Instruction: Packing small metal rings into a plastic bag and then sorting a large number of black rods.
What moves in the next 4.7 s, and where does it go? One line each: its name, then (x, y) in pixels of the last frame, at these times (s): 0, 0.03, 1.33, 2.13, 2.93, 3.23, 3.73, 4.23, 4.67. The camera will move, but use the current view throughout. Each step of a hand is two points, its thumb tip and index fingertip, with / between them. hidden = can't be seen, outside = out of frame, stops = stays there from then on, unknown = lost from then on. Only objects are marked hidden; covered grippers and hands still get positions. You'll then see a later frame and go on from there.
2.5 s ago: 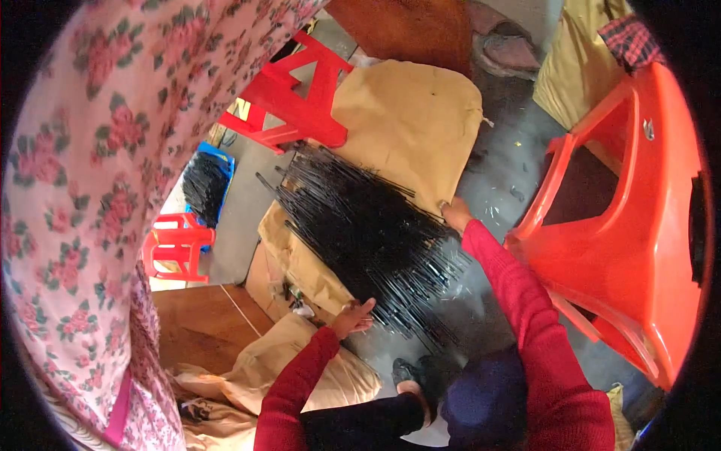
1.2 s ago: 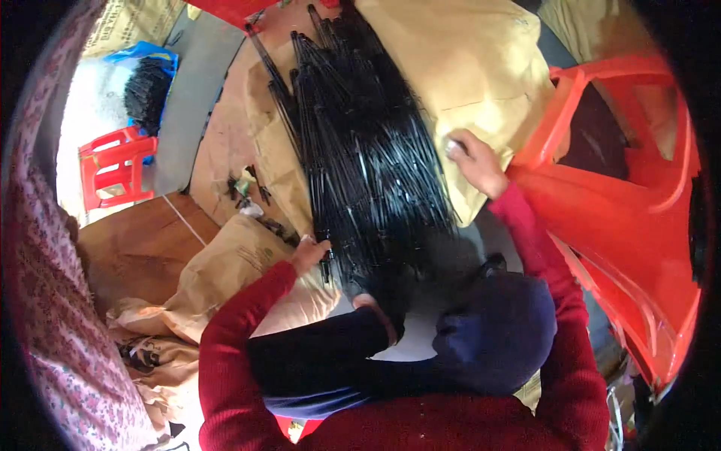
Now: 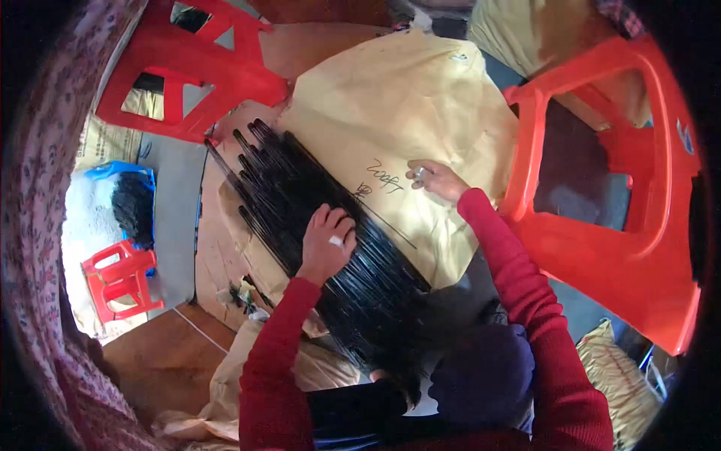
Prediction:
small bundle of black rods: hidden hidden (364, 225) (373, 231) (421, 183) (416, 161) stops
small bundle of black rods: hidden hidden hidden hidden (360, 201) (360, 201) (370, 203) (365, 199) (384, 192)
left hand: (353, 234)/(352, 224) (350, 235)/(349, 226) (338, 248)/(339, 240) (344, 227)/(339, 236) (346, 229)/(338, 238) (352, 225)/(343, 234) (388, 228)/(388, 223) (356, 228)/(343, 221) (353, 223)/(333, 219)
right hand: (417, 168)/(410, 164) (416, 170)/(410, 165) (422, 274)/(422, 267) (388, 258)/(388, 247) (437, 216)/(441, 205) (430, 181)/(442, 166) (395, 206)/(409, 172) (375, 208)/(380, 194) (390, 206)/(401, 190)

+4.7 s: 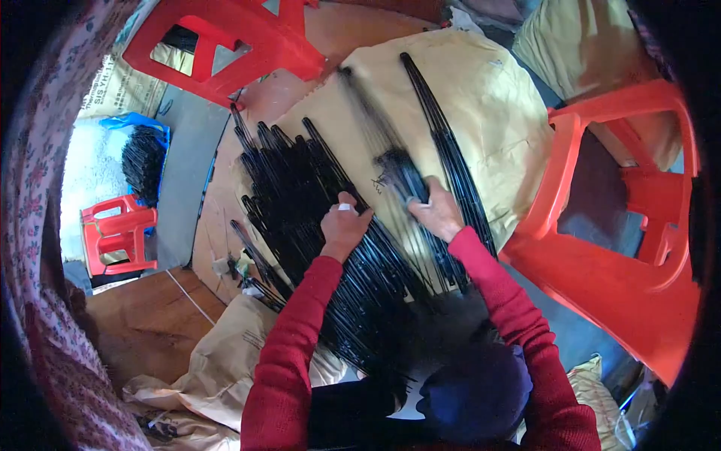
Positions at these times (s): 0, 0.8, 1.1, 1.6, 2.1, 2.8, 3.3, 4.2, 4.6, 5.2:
small bundle of black rods: (408, 186) (439, 165) (439, 165) hidden hidden hidden hidden hidden hidden hidden
small bundle of black rods: hidden (365, 209) (381, 208) (397, 218) (472, 216) (397, 199) (382, 196) (411, 185) (400, 185) (403, 189)
left hand: (371, 212)/(350, 204) (348, 202)/(333, 189) (354, 196)/(344, 195) (331, 220)/(318, 222) (315, 204)/(307, 213) (316, 215)/(311, 217) (316, 219)/(310, 222) (380, 218)/(372, 216) (339, 185)/(320, 180) (393, 207)/(387, 195)
right hand: (413, 201)/(426, 187) (368, 225)/(376, 216) (380, 200)/(384, 201) (403, 200)/(402, 201) (492, 188)/(472, 191) (382, 175)/(381, 187) (374, 190)/(382, 182) (367, 188)/(380, 179) (388, 166)/(380, 171) (403, 161)/(386, 171)

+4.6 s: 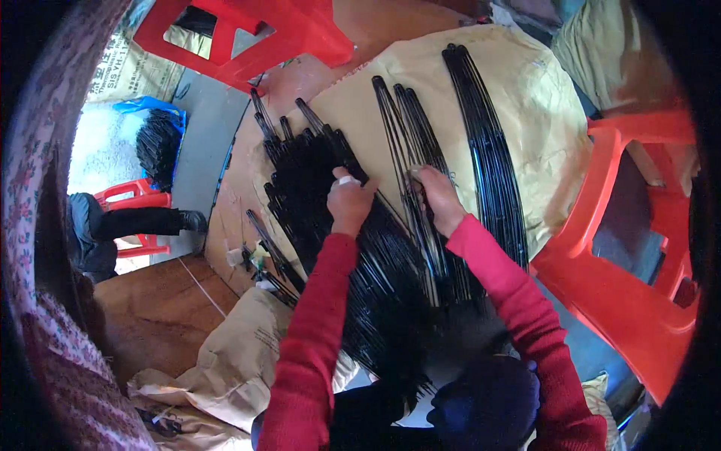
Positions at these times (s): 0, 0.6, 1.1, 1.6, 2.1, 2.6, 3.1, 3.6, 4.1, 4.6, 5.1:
small bundle of black rods: (428, 186) (433, 190) (436, 176) (434, 185) (449, 189) (437, 183) hidden hidden hidden hidden hidden
small bundle of black rods: hidden hidden hidden hidden hidden (368, 212) (442, 180) (465, 174) hidden hidden hidden
left hand: (363, 181)/(342, 175) (423, 211)/(416, 197) (430, 154)/(418, 139) (444, 213)/(424, 176) (378, 190)/(351, 175) (361, 199)/(348, 185) (377, 226)/(379, 214) (371, 218)/(362, 198) (356, 208)/(351, 180) (308, 209)/(280, 200) (327, 210)/(325, 205)
right hand: (417, 165)/(408, 170) (434, 161)/(415, 170) (434, 117)/(411, 133) (428, 142)/(426, 143) (445, 156)/(456, 143) (360, 192)/(363, 191) (435, 154)/(423, 164) (448, 144)/(465, 146) (369, 198)/(381, 188) (365, 199)/(374, 198) (372, 190)/(371, 195)

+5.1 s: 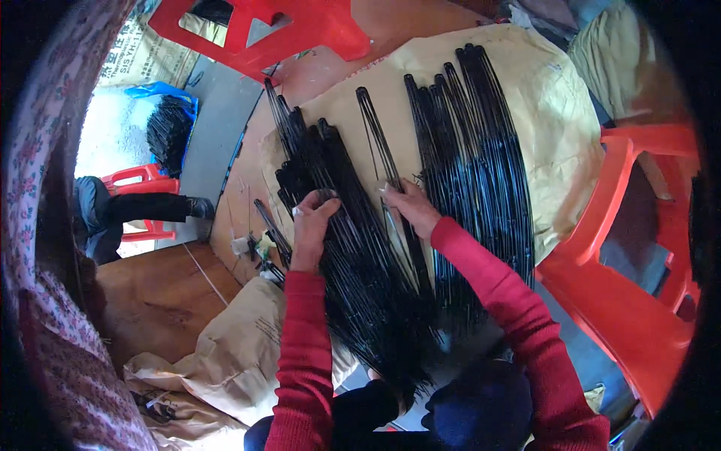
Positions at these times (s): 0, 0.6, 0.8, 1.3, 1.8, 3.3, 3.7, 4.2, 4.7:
thin bunch of black rods: (397, 197) (408, 192) (424, 184) (447, 184) hidden hidden hidden hidden hidden
small bundle of black rods: hidden hidden hidden hidden (413, 200) (446, 208) (461, 212) hidden hidden
left hand: (338, 201)/(337, 196) (370, 180)/(371, 180) (369, 185)/(364, 179) (370, 186)/(370, 185) (377, 164)/(369, 162) (414, 154)/(407, 129) (449, 198)/(436, 180) (367, 185)/(346, 184) (353, 174)/(350, 176)
right hand: (385, 183)/(383, 189) (396, 178)/(394, 188) (405, 168)/(405, 174) (441, 173)/(461, 152) (405, 210)/(404, 209) (439, 205)/(436, 200) (457, 215)/(474, 219) (466, 192)/(478, 179) (380, 242)/(383, 224)

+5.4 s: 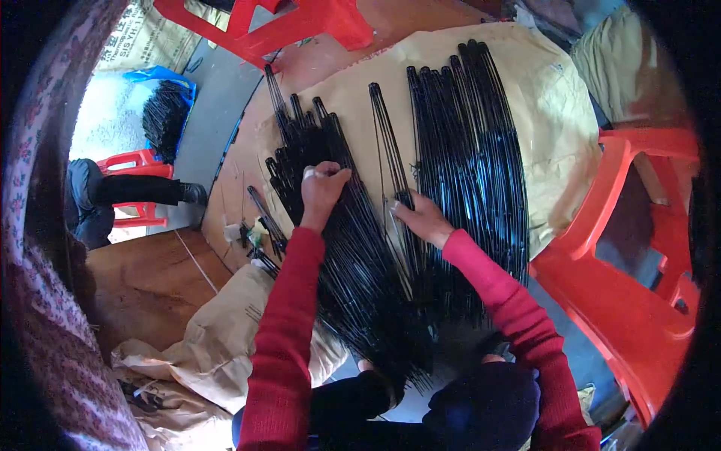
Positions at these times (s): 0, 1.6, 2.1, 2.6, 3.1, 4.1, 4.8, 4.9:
large bundle of black rods: (471, 169) (456, 181) (450, 163) (461, 169) (456, 172) stops
small bundle of black rods: hidden hidden hidden hidden hidden (396, 230) (386, 244) (424, 215)
left hand: (344, 173)/(332, 172) (445, 198)/(424, 191) (422, 172)/(428, 170) (447, 159)/(406, 146) (314, 189)/(312, 176) (341, 240)/(339, 218) (342, 141)/(342, 117) (348, 116)/(347, 102)
right hand: (392, 205)/(394, 198) (467, 189)/(485, 179) (455, 160)/(461, 155) (492, 146)/(506, 130) (390, 217)/(389, 203) (387, 225)/(388, 230) (393, 239)/(378, 245) (415, 201)/(407, 207)

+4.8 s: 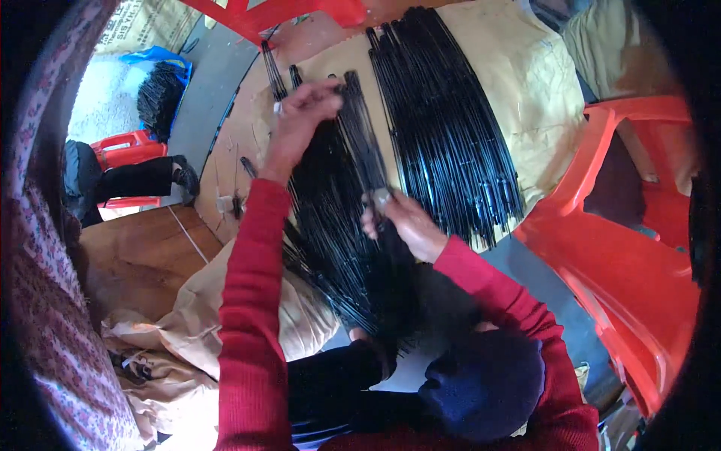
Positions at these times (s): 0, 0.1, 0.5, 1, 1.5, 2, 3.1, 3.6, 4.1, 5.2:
small bundle of black rods: (377, 197) (414, 169) (473, 143) hidden hidden hidden hidden hidden hidden hidden
small bundle of black rods: hidden hidden hidden hidden (262, 191) (354, 163) (487, 127) (490, 117) hidden hidden
small bundle of black rods: hidden hidden hidden hidden hidden hidden hidden (323, 206) (306, 197) (404, 134)
left hand: (336, 100)/(336, 79) (342, 79)/(341, 68) (367, 143)/(345, 137) (354, 157)/(360, 148) (246, 128)/(280, 121) (330, 100)/(355, 107) (345, 158)/(322, 164) (309, 171)/(313, 173) (286, 162)/(309, 160) (379, 72)/(406, 77)
right hand: (384, 193)/(370, 200) (404, 155)/(398, 162) (461, 105)/(481, 101) (374, 150)/(382, 136) (365, 170)/(369, 165) (383, 158)/(370, 162) (485, 108)/(503, 94) (394, 144)/(393, 137) (364, 163)/(370, 154) (398, 139)/(393, 128)

